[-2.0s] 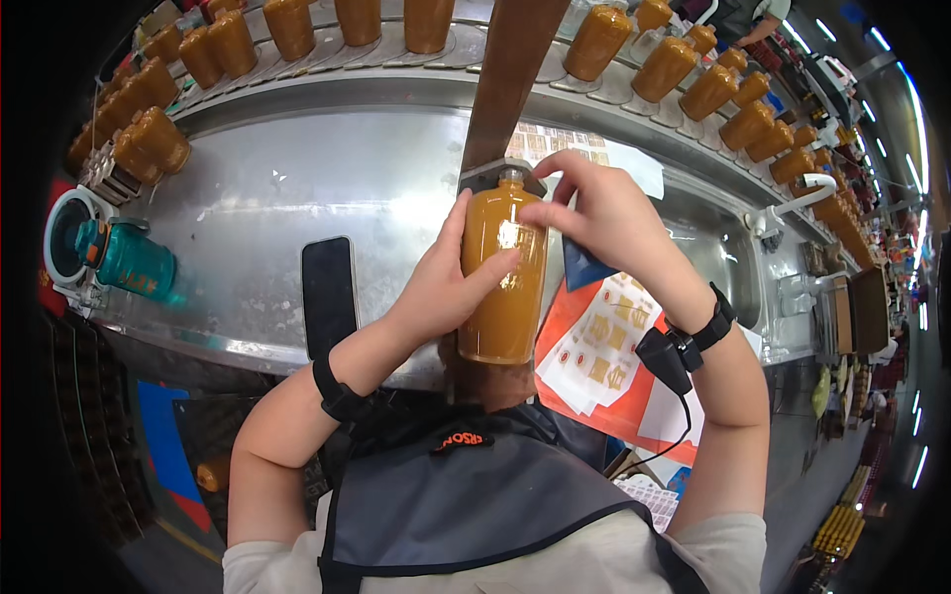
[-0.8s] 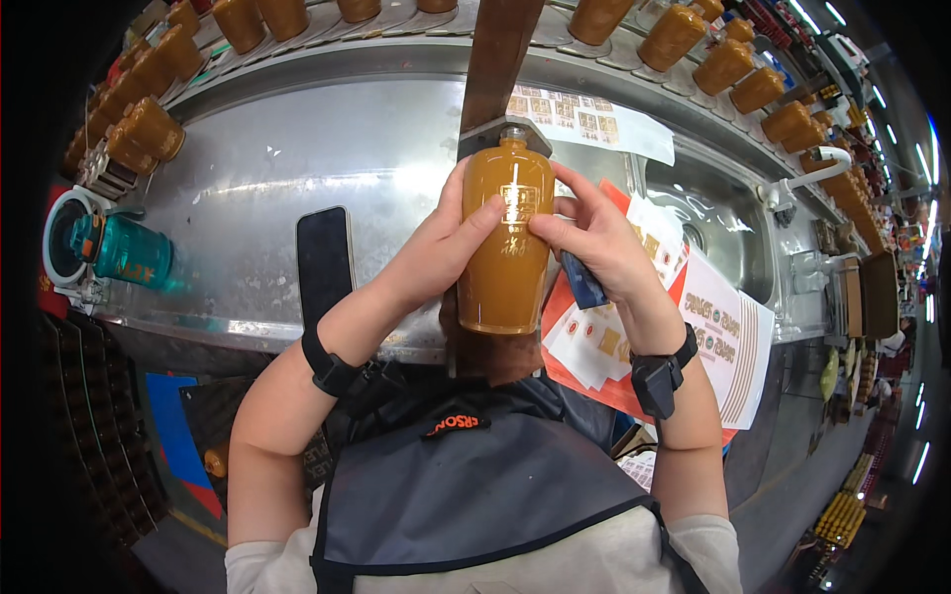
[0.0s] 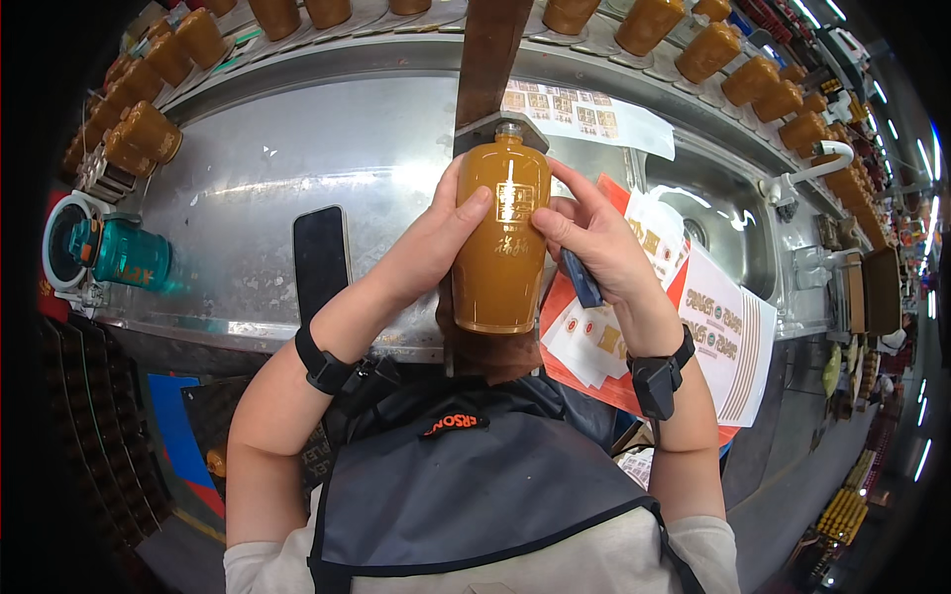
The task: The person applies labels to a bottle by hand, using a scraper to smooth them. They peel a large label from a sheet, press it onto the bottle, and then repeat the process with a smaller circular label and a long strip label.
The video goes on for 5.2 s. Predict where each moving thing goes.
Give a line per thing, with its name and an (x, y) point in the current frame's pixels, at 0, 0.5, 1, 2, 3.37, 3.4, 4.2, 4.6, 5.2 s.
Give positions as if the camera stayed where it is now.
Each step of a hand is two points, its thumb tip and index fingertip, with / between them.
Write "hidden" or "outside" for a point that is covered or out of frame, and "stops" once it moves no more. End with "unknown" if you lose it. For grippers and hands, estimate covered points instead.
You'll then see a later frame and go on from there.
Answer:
dark blue scraper: (581, 279) (580, 283) (589, 263) (547, 301) (567, 291) (567, 292) (598, 120) (562, 178) (539, 159)
left hand: (489, 189)/(480, 155) (496, 199)/(482, 158) (493, 204)/(472, 163) (516, 236)/(485, 155) (507, 227)/(470, 157) (507, 227)/(470, 157) (512, 234)/(466, 160) (487, 358)/(457, 188) (489, 347)/(457, 189)
right hand: (532, 217)/(540, 172) (531, 222)/(542, 168) (611, 191)/(564, 203) (542, 296)/(548, 265) (529, 223)/(539, 203) (529, 224)/(539, 204) (593, 139)/(590, 113) (550, 204)/(547, 191) (535, 185)/(532, 166)

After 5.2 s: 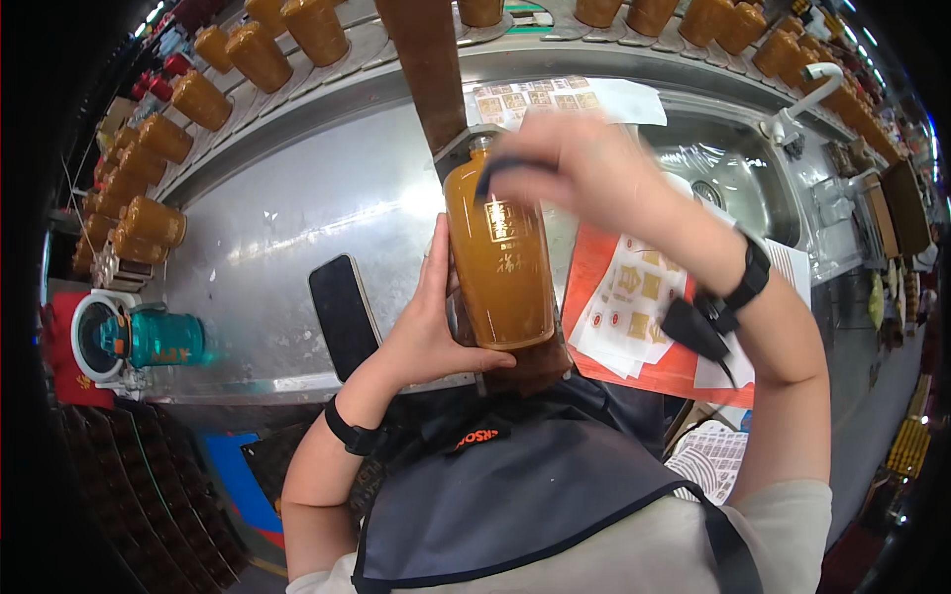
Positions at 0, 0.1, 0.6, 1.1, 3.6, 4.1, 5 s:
amber bottle with gold label: (501, 249) (500, 251) (497, 248) (512, 237) (313, 491) hidden hidden
dark blue scraper: (508, 169) (503, 148) (535, 150) (556, 355) (858, 277) hidden hidden
left hand: (509, 361)/(443, 216) (509, 362)/(441, 216) (402, 262)/(422, 201) (480, 147)/(505, 166) (285, 490)/(291, 488) (190, 400)/(171, 394) unknown
right hand: (511, 197)/(504, 179) (494, 223)/(487, 204) (526, 294)/(519, 295) (548, 278)/(532, 271) (872, 266)/(866, 249) (807, 403)/(796, 410) (725, 487)/(721, 487)

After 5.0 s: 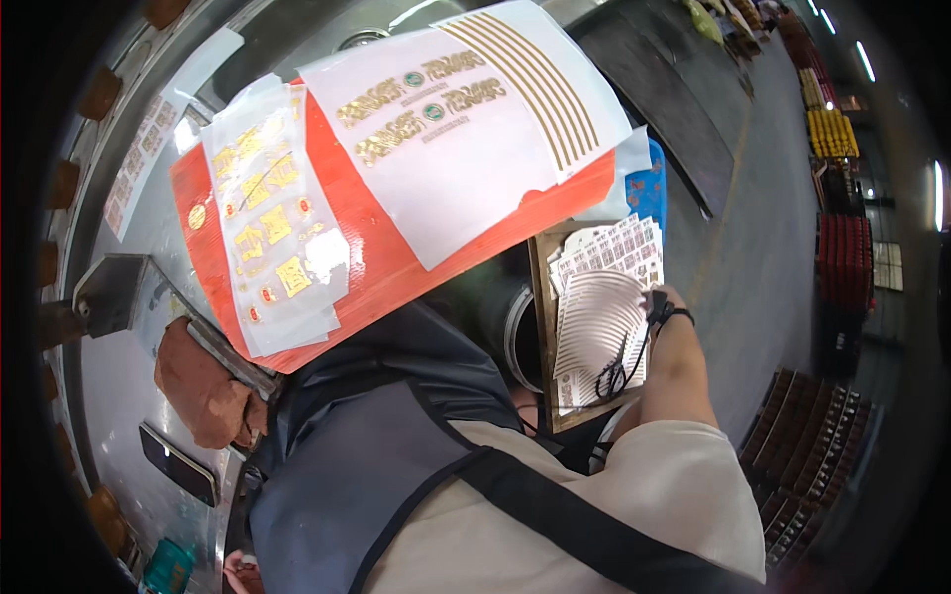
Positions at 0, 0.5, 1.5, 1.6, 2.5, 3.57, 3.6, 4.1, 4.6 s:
sheet of curved gold stripes: (599, 334) (599, 334) (598, 318) (598, 315) (613, 315) (618, 308) (617, 309) (597, 317) (574, 358)
right hand: (643, 288)/(640, 290) (641, 274)/(635, 267) (570, 343)/(566, 335) (573, 344)/(571, 338) (579, 345)/(582, 342) (572, 353)/(569, 350) (572, 353)/(570, 350) (558, 364)/(556, 363) (536, 320)/(529, 314)

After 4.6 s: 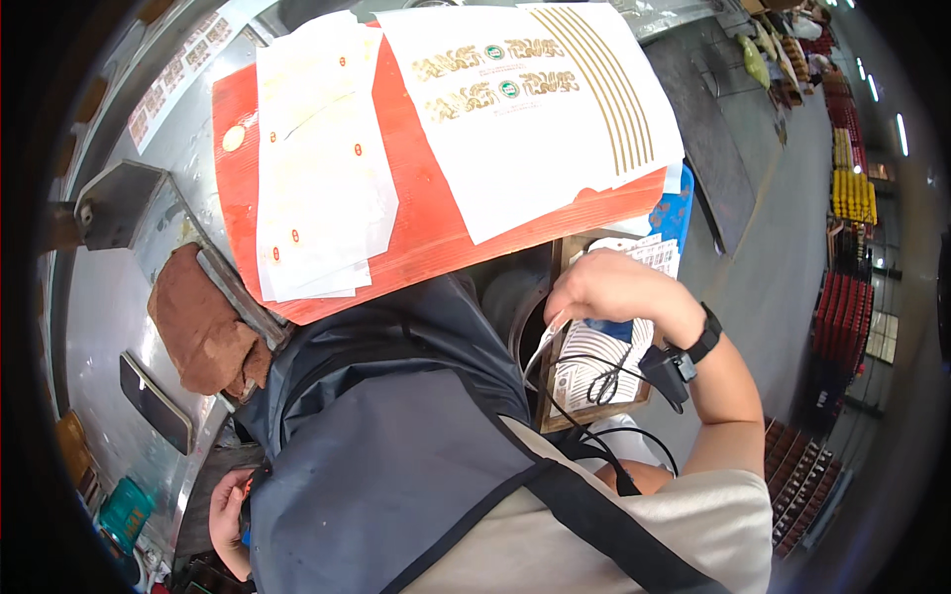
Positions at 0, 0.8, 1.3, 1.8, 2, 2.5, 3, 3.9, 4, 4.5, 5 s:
dark blue scraper: (609, 328) (795, 30) hidden (344, 525) (339, 589) outside hidden hidden hidden hidden hidden
sheet of six dragon decals: (545, 345) (393, 71) (84, 311) (78, 334) (86, 366) (82, 366) (117, 392) (120, 487) (119, 498) (102, 502) hidden
right hand: (564, 320)/(557, 312) outside unknown

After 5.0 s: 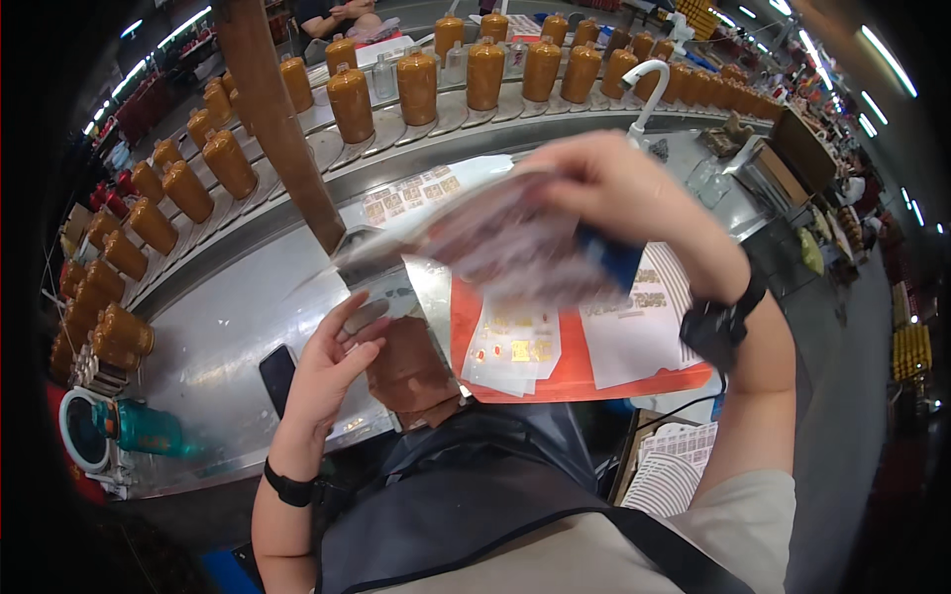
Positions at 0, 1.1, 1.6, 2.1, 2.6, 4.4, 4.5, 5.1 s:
dark blue scraper: (609, 257) hidden (424, 105) (414, 104) hidden (468, 377) (460, 378) (618, 478)
sheet of six dragon decals: (498, 238) (561, 206) stops
plain amber bottle: hidden hidden hidden hidden hidden (386, 341) (378, 342) (362, 341)
left hand: (361, 332)/(368, 304) (303, 385)/(313, 376) (302, 402)/(306, 389) (294, 399)/(297, 386) (286, 404)/(289, 392) (374, 310)/(370, 298) (369, 308)/(365, 294) (346, 305)/(351, 293)
right hand: (540, 197)/(525, 186) (568, 177)/(568, 159) (391, 88)/(387, 57) (393, 67)/(408, 50) (419, 53)/(437, 40) (399, 341)/(405, 309) (394, 339)/(399, 307) (562, 442)/(545, 454)

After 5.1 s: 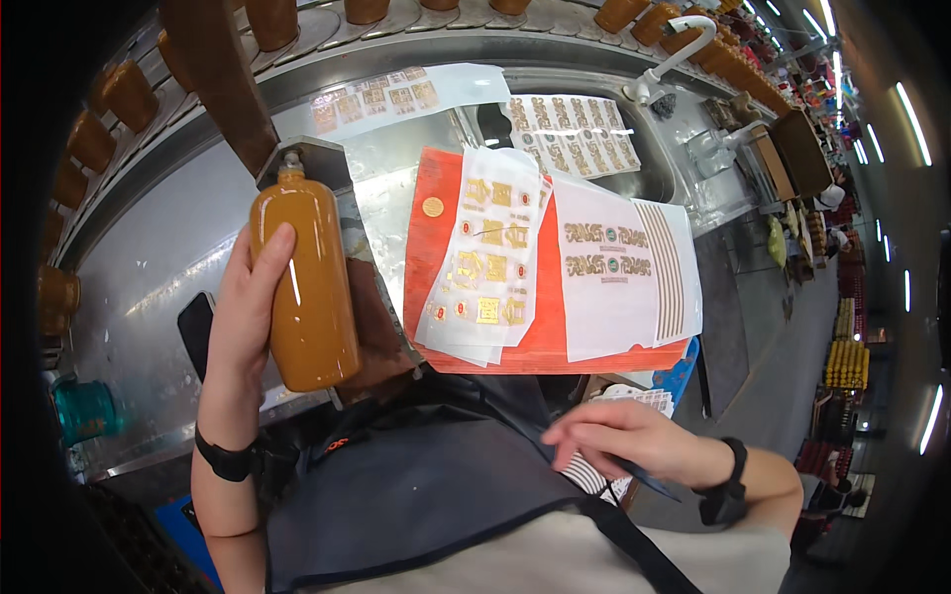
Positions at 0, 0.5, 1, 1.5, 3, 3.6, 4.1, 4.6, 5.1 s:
dark blue scraper: (642, 475) (609, 308) (675, 266) (663, 244) (609, 136) (593, 209) (549, 362) (453, 422) (464, 363)
plain amber bottle: (305, 282) (314, 266) (319, 264) (322, 261) (328, 260) (299, 270) (307, 260) (283, 249) (283, 249)
gold dragon strip label with green emblem: (611, 235) (611, 235) (611, 235) (611, 235) (541, 117) (515, 137) (478, 278) (414, 347) (372, 307)
left hand: (284, 229)/(294, 214) (308, 216)/(289, 198) (288, 238)/(277, 195) (304, 250)/(284, 206) (316, 281)/(277, 217) (281, 253)/(279, 185) (373, 347)/(288, 225) (351, 404)/(339, 368) (316, 336)/(304, 335)
right hand: (574, 430)/(548, 441) (593, 241)/(589, 230) (637, 246)/(637, 200) (622, 229)/(619, 186) (578, 110)/(582, 104) (540, 143)/(547, 134) (503, 284)/(506, 269) (407, 346)/(413, 309) (411, 294)/(418, 293)

